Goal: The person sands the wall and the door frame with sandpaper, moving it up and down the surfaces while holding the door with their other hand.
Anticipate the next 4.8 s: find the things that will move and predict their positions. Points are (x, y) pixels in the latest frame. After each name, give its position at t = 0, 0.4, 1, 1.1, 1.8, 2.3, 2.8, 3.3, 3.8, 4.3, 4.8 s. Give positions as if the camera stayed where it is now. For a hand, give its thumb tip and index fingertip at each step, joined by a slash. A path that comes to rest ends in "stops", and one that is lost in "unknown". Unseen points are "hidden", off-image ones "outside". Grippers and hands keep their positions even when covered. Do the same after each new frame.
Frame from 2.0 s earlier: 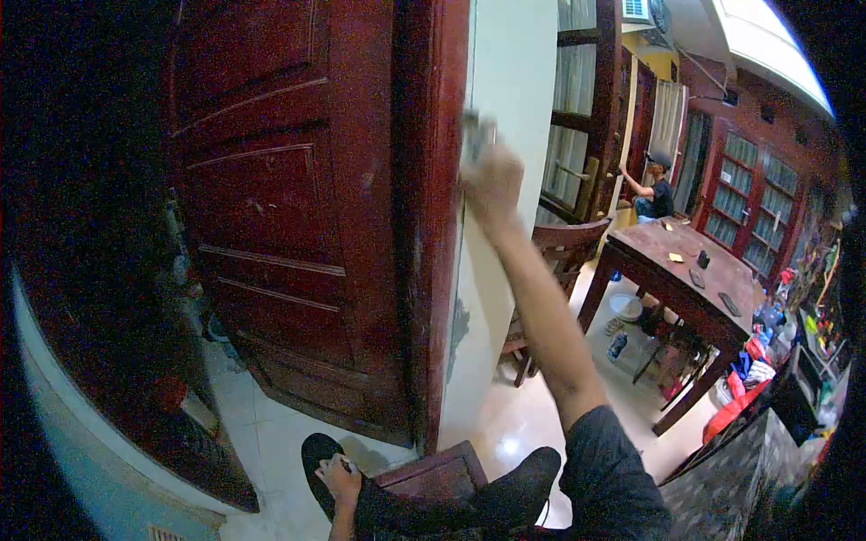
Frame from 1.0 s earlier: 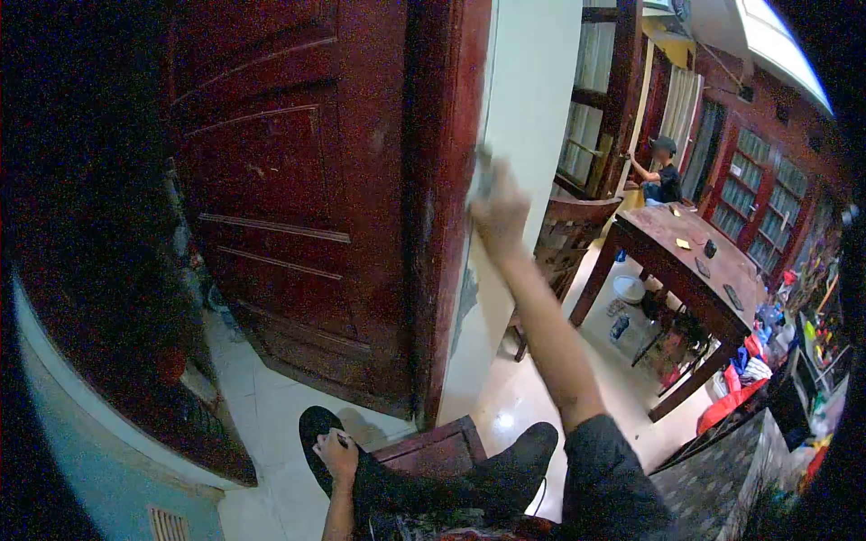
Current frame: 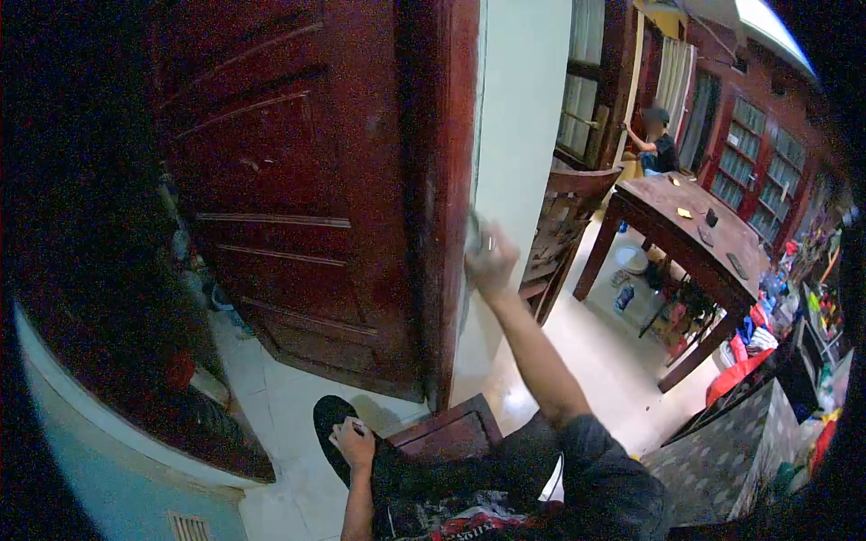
blue-gray sandpaper sheet: (474, 231) (473, 267) (472, 246) (464, 318) (526, 394) (527, 395) (521, 335) (487, 344) (501, 323) (489, 169) (468, 261)
left hand: (362, 426)/(360, 424) (361, 426)/(359, 425) (360, 427)/(358, 425) (362, 427)/(359, 425) (382, 319)/(372, 303) (461, 435)/(472, 427) (474, 305)/(477, 295) (476, 344)/(467, 322) (487, 332)/(483, 317) outside outside
right hand: (478, 233)/(476, 213) (467, 273)/(475, 247) (463, 254)/(475, 236) (462, 317)/(468, 303) (528, 385)/(532, 388) (527, 386)/(530, 386) (531, 333)/(522, 329) (499, 332)/(497, 318) (484, 343)/(496, 318) (468, 194)/(478, 152) (442, 273)/(454, 237)

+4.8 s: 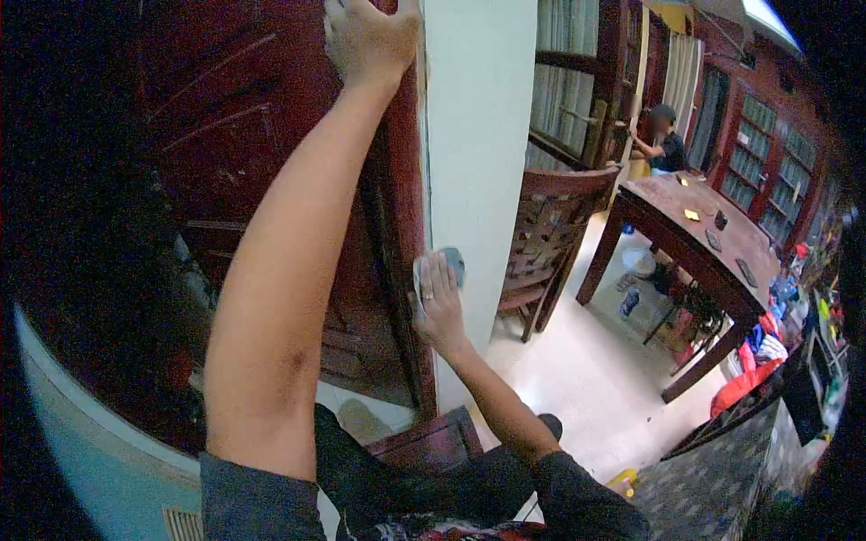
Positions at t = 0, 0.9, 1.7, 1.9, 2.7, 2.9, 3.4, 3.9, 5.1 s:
blue-gray sandpaper sheet: (438, 275) (434, 165) (436, 131) (438, 141) (434, 149) (435, 250) (438, 144) (439, 343) (438, 279)
right hand: (411, 287)/(422, 250) (405, 190)/(427, 136) (412, 160)/(431, 100) (413, 169)/(429, 115) (409, 171)/(434, 122) (413, 268)/(437, 230) (410, 170)/(439, 124) (421, 350)/(436, 322) (415, 296)/(440, 267)

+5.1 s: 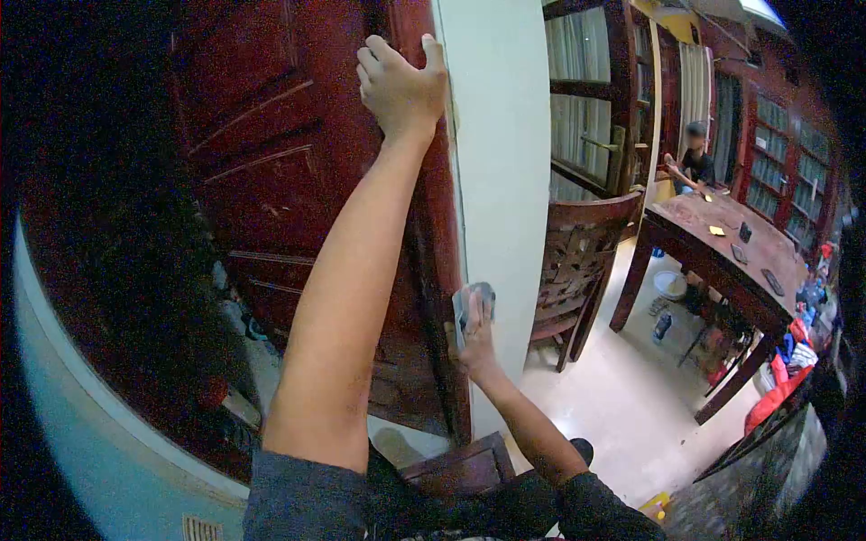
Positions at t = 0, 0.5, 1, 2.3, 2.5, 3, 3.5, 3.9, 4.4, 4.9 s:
blue-gray sandpaper sheet: (472, 308) (471, 343) (468, 264) (465, 240) (471, 290) (464, 220) (463, 201) (465, 211) (468, 218) (472, 299)
left hand: (430, 40)/(384, 46) (431, 38)/(383, 48) (429, 39)/(383, 47) (425, 36)/(378, 48) (424, 39)/(379, 47) (424, 37)/(366, 40) (424, 36)/(372, 41) (425, 37)/(375, 43) stops
right hand: (452, 324)/(474, 296) (452, 353)/(469, 328) (442, 286)/(469, 249) (439, 263)/(464, 223) (444, 303)/(470, 272) (442, 247)/(465, 206) (438, 227)/(465, 184) (438, 236)/(465, 194) (440, 238)/(468, 197) (447, 312)/(468, 280)

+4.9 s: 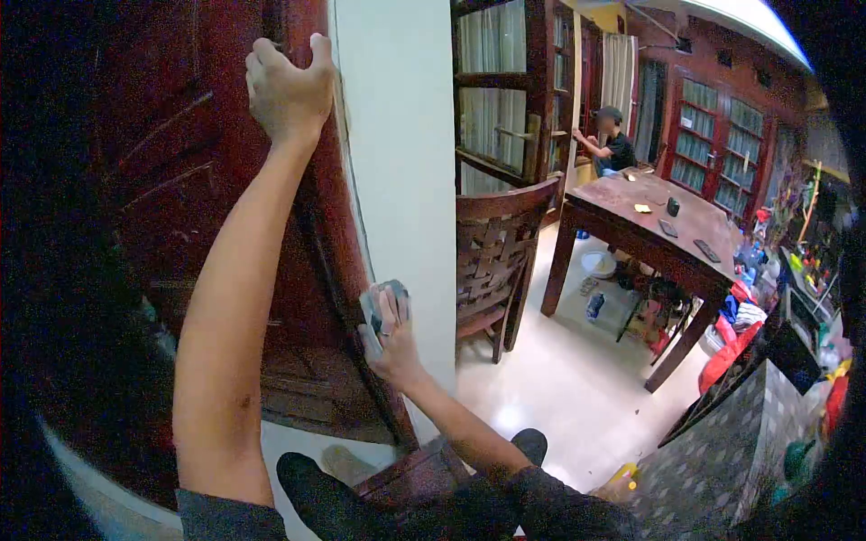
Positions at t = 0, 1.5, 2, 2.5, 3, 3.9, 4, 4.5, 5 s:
blue-gray sandpaper sheet: (386, 307) (377, 273) (388, 338) (369, 224) (375, 270) (368, 229) (376, 275) (363, 202) (379, 267)
right hand: (363, 322)/(378, 288) (356, 301)/(371, 261) (367, 350)/(384, 318) (341, 255)/(371, 209) (351, 293)/(373, 247) (346, 258)/(369, 210) (356, 298)/(375, 256) (348, 239)/(345, 190) (370, 297)/(366, 261)

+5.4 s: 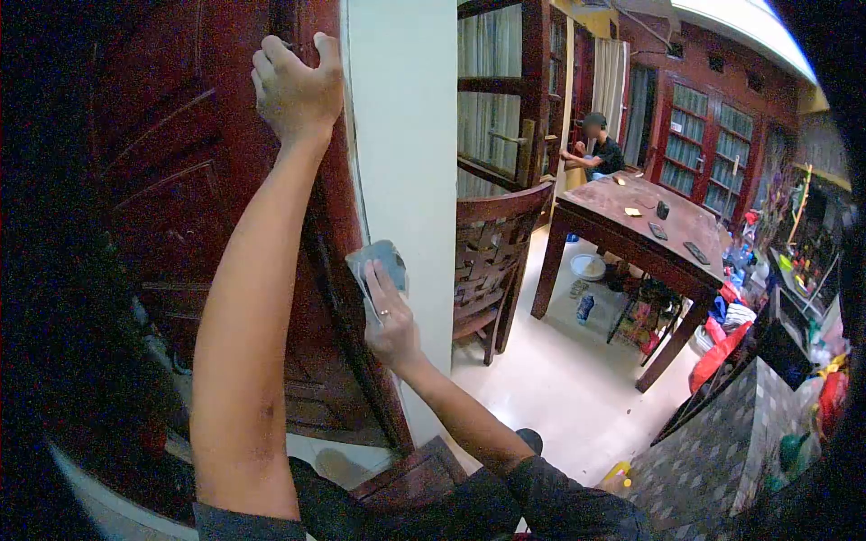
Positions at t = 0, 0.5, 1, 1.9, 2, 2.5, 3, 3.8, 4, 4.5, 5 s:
blue-gray sandpaper sheet: (376, 272) (369, 244) (380, 277) (364, 197) (367, 217) (364, 176) (358, 161) (351, 161) (358, 236) (382, 295) (377, 294)
right hand: (373, 307)/(371, 266) (376, 287)/(361, 244) (375, 308)/(376, 281) (365, 245)/(365, 201) (367, 255)/(369, 215) (356, 216)/(361, 182) (357, 207)/(363, 170) (362, 212)/(362, 167) (372, 278)/(369, 234) (375, 320)/(380, 295) (382, 326)/(378, 296)

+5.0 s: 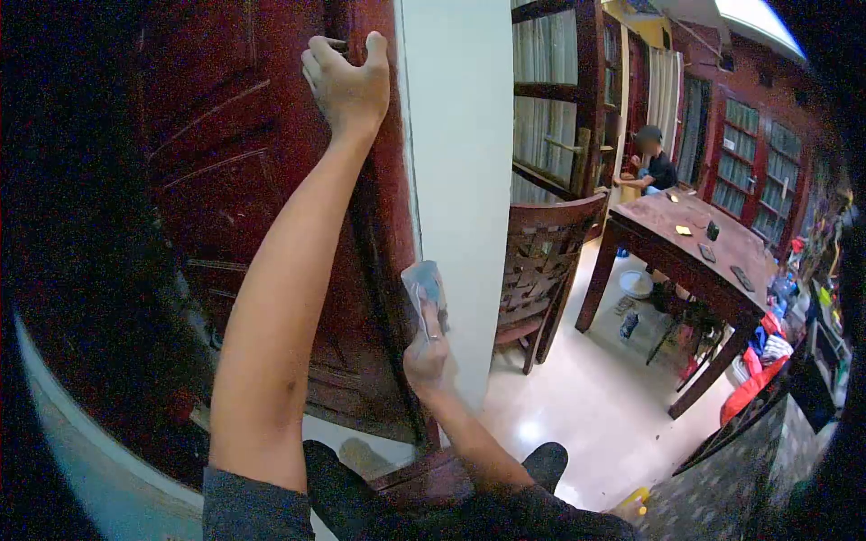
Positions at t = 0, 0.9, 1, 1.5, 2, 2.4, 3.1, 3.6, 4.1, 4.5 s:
blue-gray sandpaper sheet: (425, 292) (427, 327) (425, 344) (397, 172) (413, 282) (402, 226) (402, 222) (417, 334) (394, 215) (414, 307)
right hand: (426, 323)/(425, 294) (425, 351)/(431, 327) (420, 362)/(428, 340) (397, 212)/(399, 195) (416, 299)/(417, 293) (412, 259)/(411, 254) (410, 257)/(412, 246) (423, 348)/(418, 341) (406, 257)/(415, 223) (415, 325)/(416, 308)

